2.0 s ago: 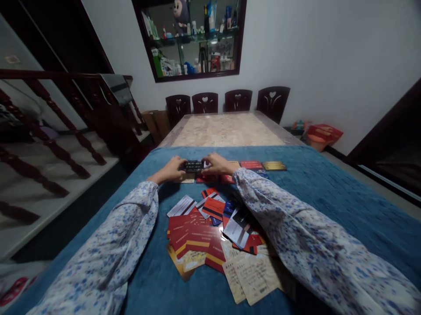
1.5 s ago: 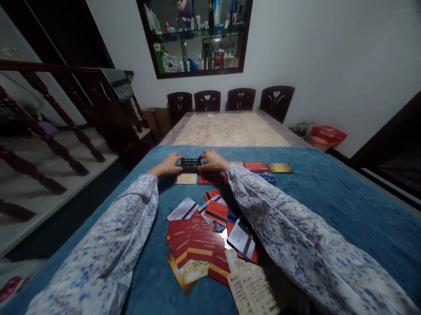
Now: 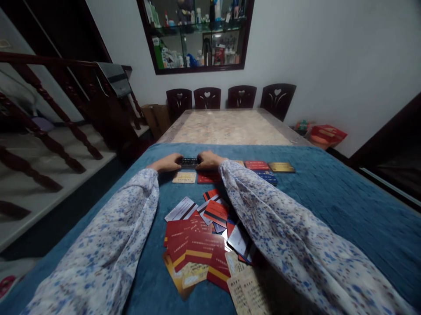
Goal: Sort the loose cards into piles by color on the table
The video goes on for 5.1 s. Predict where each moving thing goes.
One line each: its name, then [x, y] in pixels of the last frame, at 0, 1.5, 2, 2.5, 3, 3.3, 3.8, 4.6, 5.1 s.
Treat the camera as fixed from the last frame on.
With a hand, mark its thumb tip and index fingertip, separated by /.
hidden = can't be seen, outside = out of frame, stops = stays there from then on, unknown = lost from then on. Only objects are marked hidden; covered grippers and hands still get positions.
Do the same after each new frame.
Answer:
left hand: [179, 168]/[184, 165] [179, 167]/[182, 164] [180, 169]/[181, 167] [182, 168]/[187, 161] [181, 167]/[188, 155] [182, 169]/[189, 156] [183, 164]/[187, 158] [197, 167]/[193, 177] [216, 180]/[213, 187]
right hand: [197, 169]/[197, 163] [196, 167]/[195, 164] [195, 168]/[195, 162] [197, 168]/[195, 163] [196, 168]/[195, 162] [196, 169]/[195, 161] [195, 162]/[196, 159] [210, 163]/[215, 169] [240, 175]/[232, 175]

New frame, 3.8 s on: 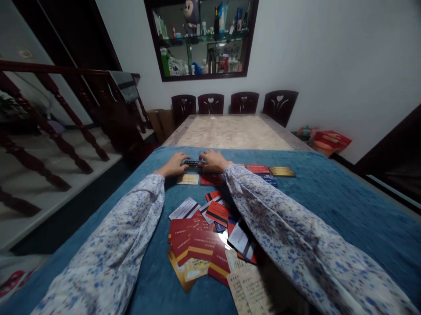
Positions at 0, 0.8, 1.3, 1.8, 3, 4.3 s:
left hand: [187, 166]/[191, 161] [201, 169]/[196, 178] [218, 182]/[215, 188] [231, 194]/[237, 190] [254, 234]/[245, 220] [248, 226]/[241, 228]
right hand: [199, 164]/[199, 161] [212, 166]/[218, 171] [241, 178]/[234, 178] [257, 189]/[244, 186] [264, 219]/[244, 208] [263, 220]/[254, 219]

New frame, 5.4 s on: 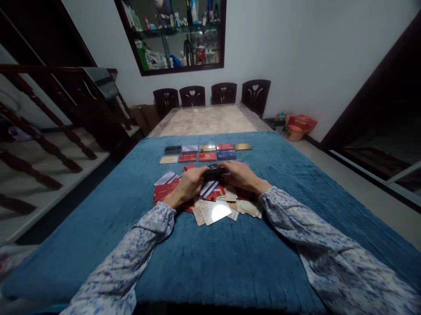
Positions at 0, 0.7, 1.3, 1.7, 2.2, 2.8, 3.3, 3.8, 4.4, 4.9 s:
black card with white text: [213, 173] [212, 172] [211, 172] [211, 172] [211, 173] [203, 172] [191, 166] [182, 160] [174, 152] [172, 151]
left hand: [201, 178]/[210, 170] [201, 178]/[207, 167] [202, 182]/[206, 165] [202, 181]/[206, 164] [202, 181]/[205, 167] [193, 179]/[198, 168] [181, 172]/[186, 162] [172, 167]/[176, 157] [165, 160]/[169, 151] [165, 157]/[169, 149]
right hand: [224, 175]/[217, 168] [224, 178]/[214, 166] [222, 178]/[214, 165] [223, 178]/[214, 166] [221, 180]/[215, 168] [212, 179]/[207, 168] [199, 172]/[197, 164] [188, 166]/[188, 158] [180, 158]/[180, 151] [179, 156]/[179, 150]

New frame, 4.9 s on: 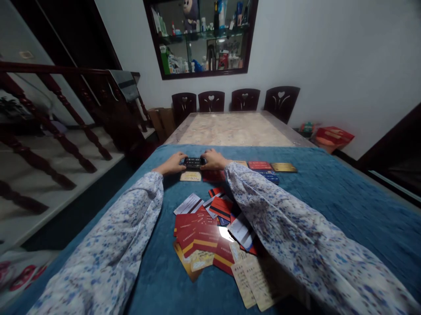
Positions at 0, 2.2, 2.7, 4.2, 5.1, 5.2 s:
black card with white text: [193, 162] [194, 161] [195, 162] [201, 167] stops
left hand: [184, 168]/[189, 159] [187, 167]/[193, 162] [187, 167]/[192, 156] [193, 172]/[199, 167] [224, 199]/[230, 195] [226, 203]/[233, 199]
right hand: [201, 169]/[201, 161] [202, 167]/[202, 161] [202, 168]/[203, 160] [214, 171]/[212, 164] [243, 186]/[238, 185] [245, 189]/[240, 188]

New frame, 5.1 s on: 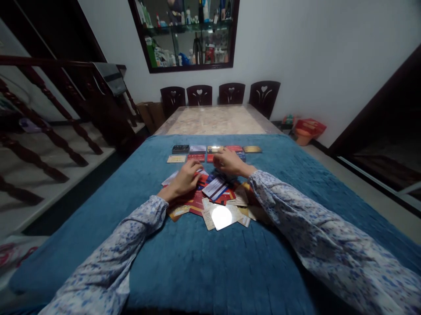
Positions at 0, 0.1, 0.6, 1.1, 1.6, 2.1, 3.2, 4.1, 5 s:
pale lavender card: [214, 188] [214, 188] [214, 188] [215, 190] [215, 191] [215, 190] [213, 183] [212, 178] [213, 178]
left hand: [201, 173]/[206, 170] [202, 176]/[208, 173] [210, 189]/[213, 185] [213, 199]/[213, 191] [213, 200]/[212, 195] [210, 200]/[208, 198] [200, 184]/[210, 178] [201, 185]/[207, 172] [203, 187]/[205, 170]
right hand: [217, 164]/[214, 164] [218, 166]/[216, 167] [221, 182]/[215, 177] [224, 191]/[212, 183] [222, 192]/[215, 186] [223, 192]/[217, 188] [222, 179]/[216, 175] [222, 182]/[214, 171] [223, 184]/[215, 171]

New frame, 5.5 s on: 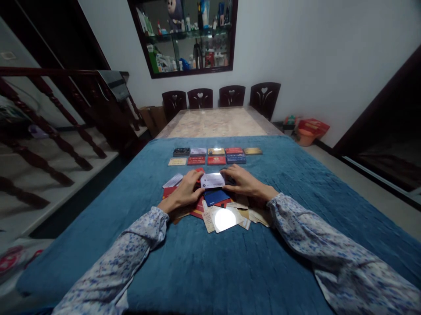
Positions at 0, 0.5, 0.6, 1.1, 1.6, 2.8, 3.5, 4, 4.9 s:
pale lavender card: [212, 180] [209, 177] [208, 177] [204, 170] [199, 162] [198, 152] stops
left hand: [203, 189]/[207, 175] [199, 185]/[204, 174] [198, 184]/[203, 173] [195, 178]/[200, 168] [190, 168]/[194, 159] [191, 156]/[194, 152] stops
right hand: [223, 187]/[218, 176] [218, 185]/[215, 173] [218, 184]/[214, 172] [213, 177]/[211, 169] [208, 167]/[207, 161] [205, 157]/[206, 152] [206, 157]/[205, 153] [206, 157]/[205, 153] [210, 153]/[207, 152]

